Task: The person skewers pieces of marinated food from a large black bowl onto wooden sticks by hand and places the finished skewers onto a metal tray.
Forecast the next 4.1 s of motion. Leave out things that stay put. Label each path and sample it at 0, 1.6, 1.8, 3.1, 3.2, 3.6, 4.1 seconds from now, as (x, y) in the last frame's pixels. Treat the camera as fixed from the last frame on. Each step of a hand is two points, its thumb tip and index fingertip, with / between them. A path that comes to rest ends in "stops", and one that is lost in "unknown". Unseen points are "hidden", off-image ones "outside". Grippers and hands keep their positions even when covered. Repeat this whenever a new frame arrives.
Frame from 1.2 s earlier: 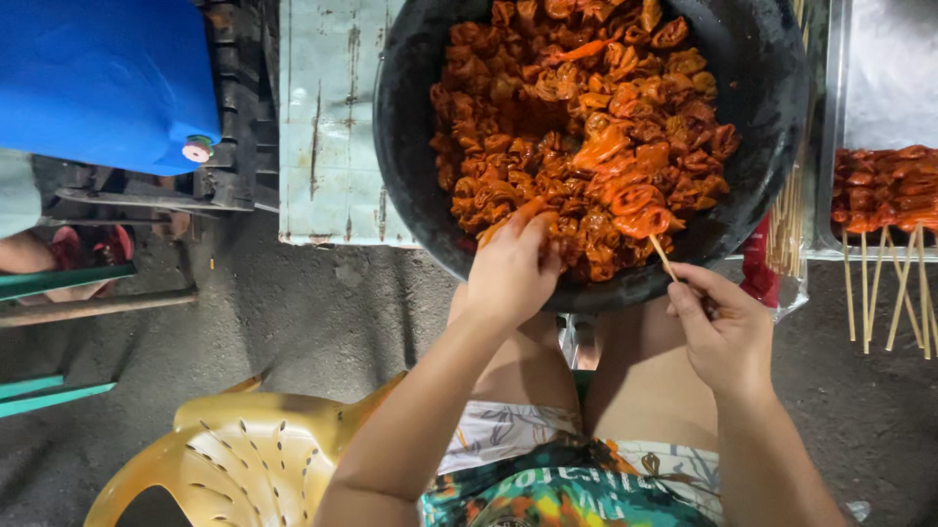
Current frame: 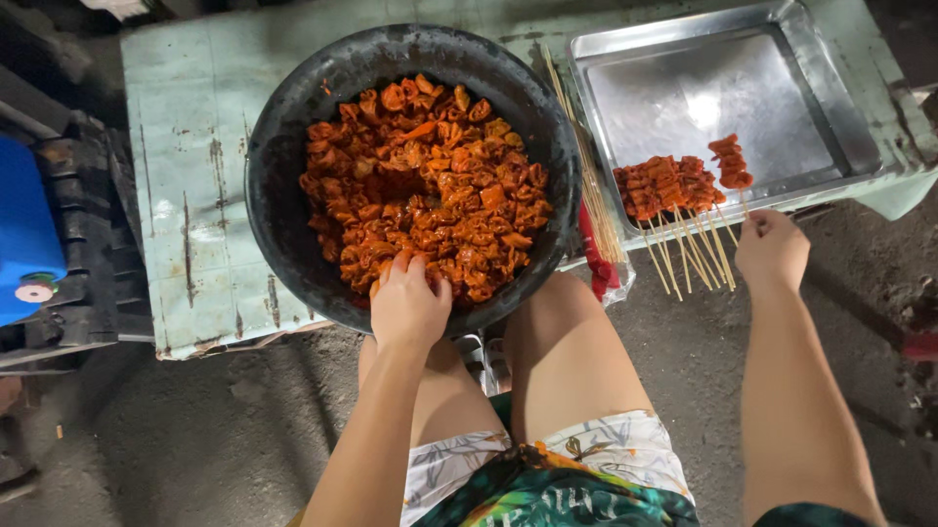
wooden skewer of marinated meat: (734, 176) hidden (653, 136) hidden hidden hidden hidden
wooden skewer: hidden (636, 132) (621, 143) (490, 242) (482, 245) (480, 258) (482, 261)
left hand: (439, 274)/(420, 257) (452, 275)/(433, 253) (452, 271)/(433, 251) (411, 210)/(413, 201) (404, 214)/(407, 206) (401, 217)/(397, 208) (413, 223)/(415, 214)
right hand: (750, 223)/(753, 220) (649, 18)/(646, 24) unknown

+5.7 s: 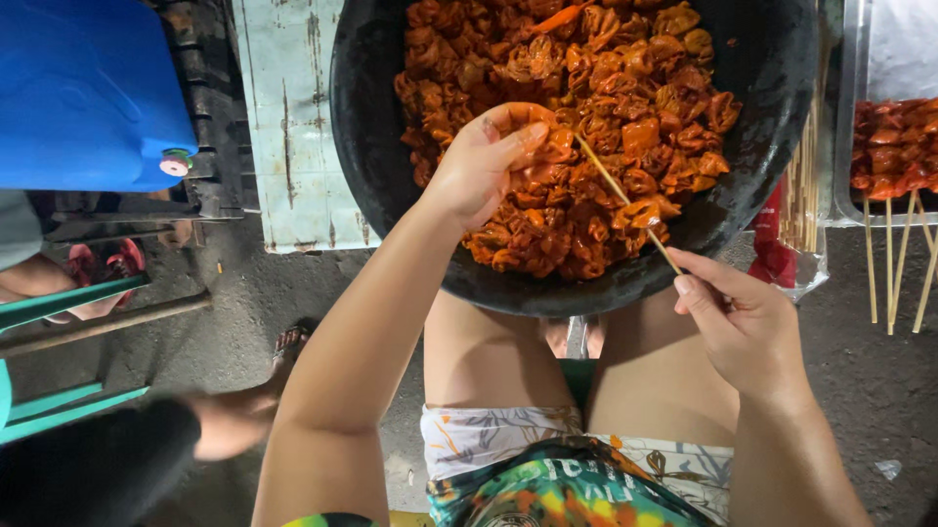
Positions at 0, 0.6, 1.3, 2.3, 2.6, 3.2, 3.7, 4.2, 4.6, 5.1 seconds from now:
wooden skewer: (630, 206) (611, 225) (587, 213) (644, 185) (643, 184) (596, 217) (583, 228) (585, 236) (586, 224) (577, 219)
orange marinated meat piece: (642, 217) (617, 229) (602, 229) (656, 207) (656, 206) (613, 234) (599, 242) (597, 247) hidden hidden
orange marinated meat piece: (557, 142) (559, 149) (588, 213) (647, 185) (648, 186) (600, 219) (586, 228) (582, 231) hidden hidden
orange marinated meat piece: hidden hidden hidden hidden (564, 132) (521, 158) (513, 165) (529, 177) (564, 184) (569, 204)
left hand: (538, 128)/(542, 119) (558, 155)/(564, 136) (580, 204)/(584, 194) (535, 124)/(538, 104) (559, 155)/(559, 142) (513, 163)/(520, 145) (503, 151)/(514, 138) (524, 157)/(531, 149) (557, 193)/(573, 171) (580, 219)/(585, 193)
right hand: (682, 282)/(677, 255) (664, 294)/(655, 265) (632, 290)/(625, 266) (677, 274)/(673, 248) (679, 275)/(673, 250) (656, 294)/(648, 270) (645, 296)/(634, 272) (640, 298)/(631, 274) (630, 294)/(623, 270) (629, 293)/(621, 271)

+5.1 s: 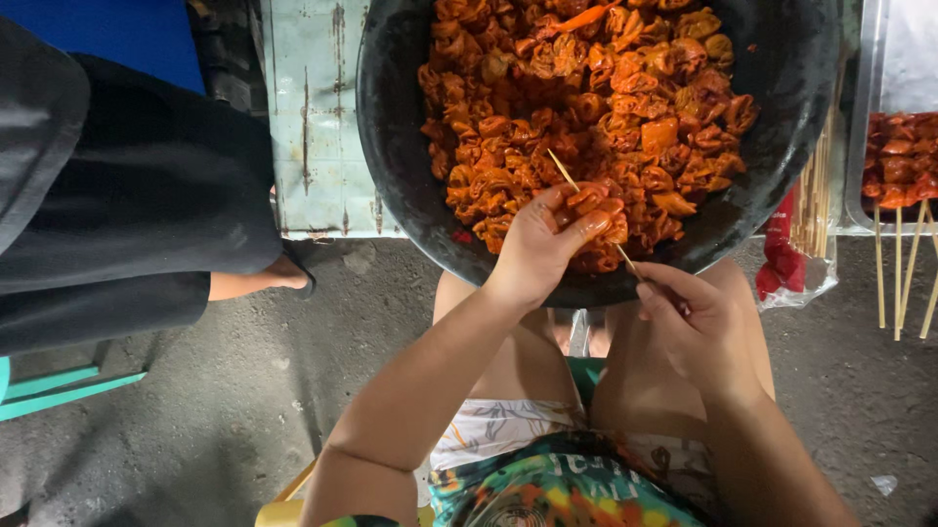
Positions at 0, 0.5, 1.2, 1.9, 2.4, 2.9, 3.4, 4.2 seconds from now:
wooden skewer: (596, 217) (638, 201) (652, 203) (610, 222) (617, 220) (610, 218) (618, 222) (614, 225)
orange marinated meat piece: (591, 201) (631, 188) (641, 184) (601, 208) (607, 203) (601, 204) hidden hidden
orange marinated meat piece: hidden hidden (547, 105) (558, 137) (553, 131) (549, 126) (564, 159) (569, 162)
left hand: (600, 215)/(607, 190) (573, 174)/(574, 134) (547, 112)/(554, 101) (550, 135)/(564, 108) (545, 135)/(549, 102) (543, 133)/(542, 91) (551, 141)/(555, 130) (551, 142)/(581, 132)
right hand: (646, 292)/(638, 270) (674, 288)/(669, 264) (690, 282)/(685, 257) (664, 296)/(655, 270) stops

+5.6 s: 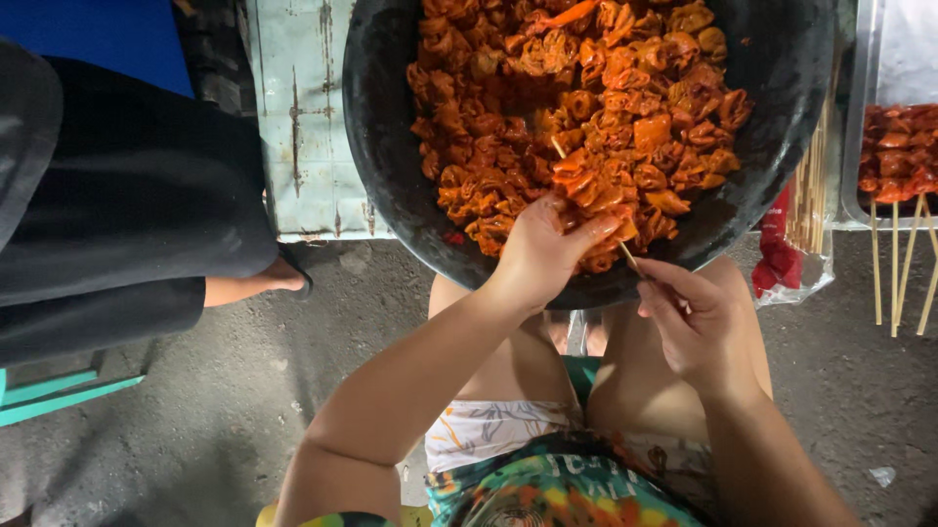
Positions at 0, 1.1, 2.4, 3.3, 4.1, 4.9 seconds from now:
wooden skewer: (599, 206) (673, 176) (656, 186) (645, 194) (605, 219) (604, 222)
orange marinated meat piece: (580, 179) (658, 139) (641, 151) (626, 158) hidden hidden
left hand: (608, 219)/(615, 193) (548, 129)/(547, 125) (564, 211)/(575, 183) (546, 211)/(555, 179) (527, 159)/(546, 151) (543, 154)/(547, 142)
right hand: (644, 289)/(638, 264) (698, 275)/(699, 247) (689, 281)/(688, 255) (680, 283)/(678, 258) (666, 295)/(660, 270) (661, 294)/(658, 268)

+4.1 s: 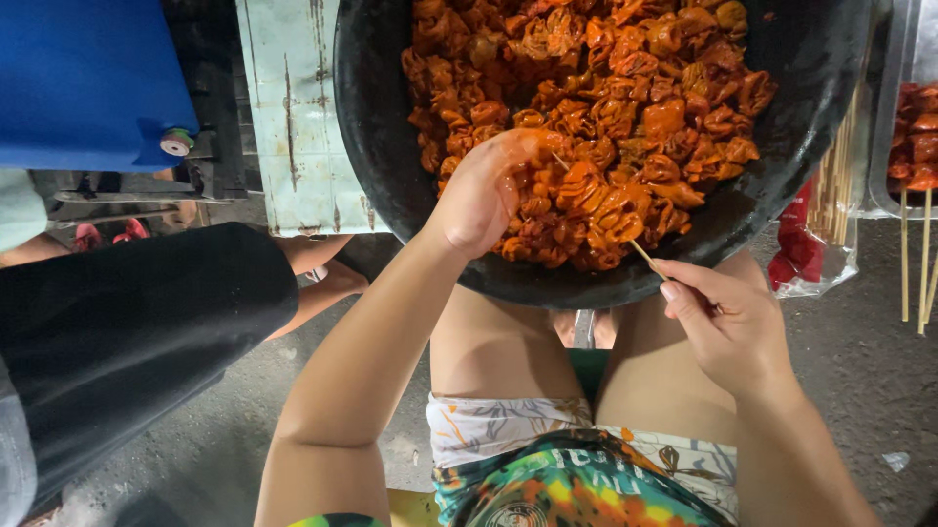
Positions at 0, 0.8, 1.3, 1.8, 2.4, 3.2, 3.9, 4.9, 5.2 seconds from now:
wooden skewer: (610, 212) (609, 216) (610, 213) (611, 210) (612, 206) (639, 189) outside hidden hidden
orange marinated meat piece: (536, 155) (548, 150) (565, 163) (574, 159) (574, 154) (611, 129) outside hidden hidden
left hand: (529, 151)/(549, 142) (546, 145)/(551, 133) (560, 163)/(567, 151) (600, 188)/(601, 163) (622, 213)/(620, 184) (520, 220)/(500, 192) (510, 219)/(495, 192) (515, 223)/(500, 192) (521, 221)/(506, 187)
right hand: (672, 292)/(666, 266) (667, 291)/(664, 264) (666, 289)/(662, 261) (662, 288)/(657, 261) (660, 285)/(657, 259) (681, 276)/(673, 254) outside outside outside

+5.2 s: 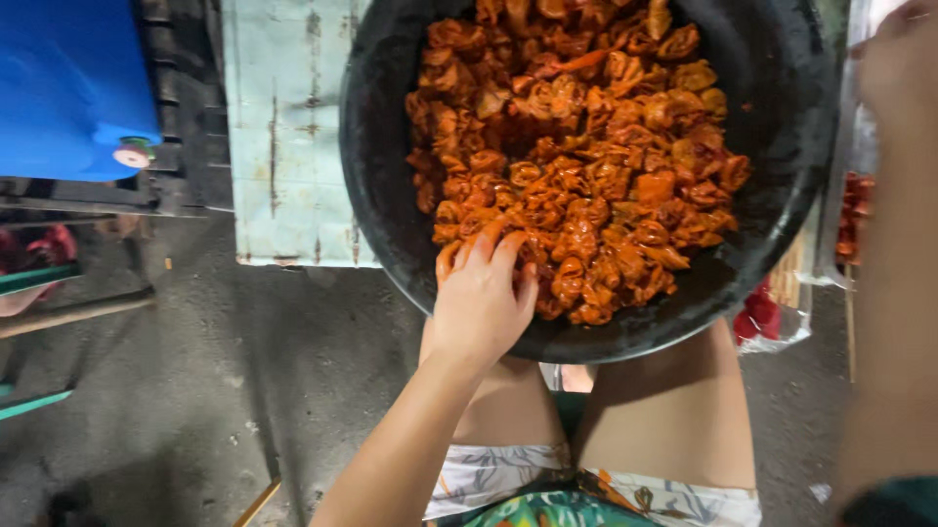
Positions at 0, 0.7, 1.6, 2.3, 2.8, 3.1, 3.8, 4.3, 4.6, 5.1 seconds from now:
wooden skewer: hidden (810, 146) (622, 223) (618, 226) (617, 231) (591, 213) (652, 185) (635, 200) (596, 226) (595, 229)
orange marinated meat piece: hidden hidden (531, 165) (536, 173) (549, 182) (587, 204) (660, 185) (646, 196) (598, 226) (595, 226)
left hand: (530, 266)/(516, 231) (552, 165)/(561, 161) (509, 155)/(509, 138) (518, 163)/(514, 147) (533, 170)/(538, 161) (574, 202)/(579, 189) (537, 189)/(539, 181) (514, 170)/(512, 161) (494, 167)/(500, 159) (500, 167)/(506, 149)
right hand: (859, 52)/(848, 49) (748, 276)/(743, 261) (693, 284)/(683, 251) (687, 283)/(676, 250) (674, 283)/(663, 250) (654, 278)/(647, 246) (705, 260)/(704, 232) (694, 270)/(691, 240) (673, 285)/(664, 256) (668, 285)/(657, 254)

